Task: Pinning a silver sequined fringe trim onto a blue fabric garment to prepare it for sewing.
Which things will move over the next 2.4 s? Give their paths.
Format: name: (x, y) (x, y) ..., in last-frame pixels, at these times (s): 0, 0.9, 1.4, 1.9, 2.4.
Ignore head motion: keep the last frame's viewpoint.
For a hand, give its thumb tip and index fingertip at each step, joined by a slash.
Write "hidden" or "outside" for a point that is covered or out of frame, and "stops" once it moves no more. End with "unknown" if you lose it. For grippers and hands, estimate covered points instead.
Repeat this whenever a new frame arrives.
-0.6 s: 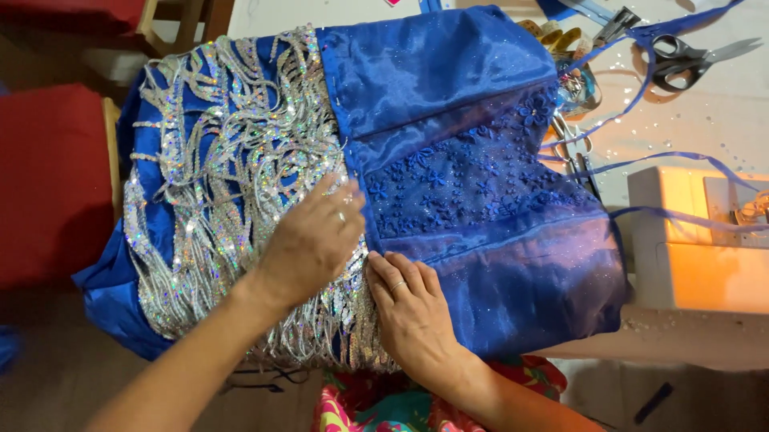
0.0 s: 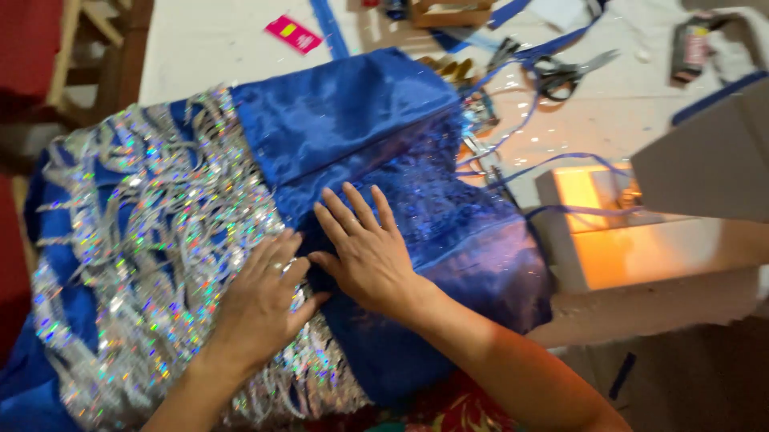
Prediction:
left hand: (328, 296)/(308, 264) (328, 299)/(305, 248) stops
right hand: (317, 258)/(318, 211) (490, 99)/(495, 103) (481, 117)/(500, 111) (510, 115)/(511, 115) (477, 105)/(497, 112)

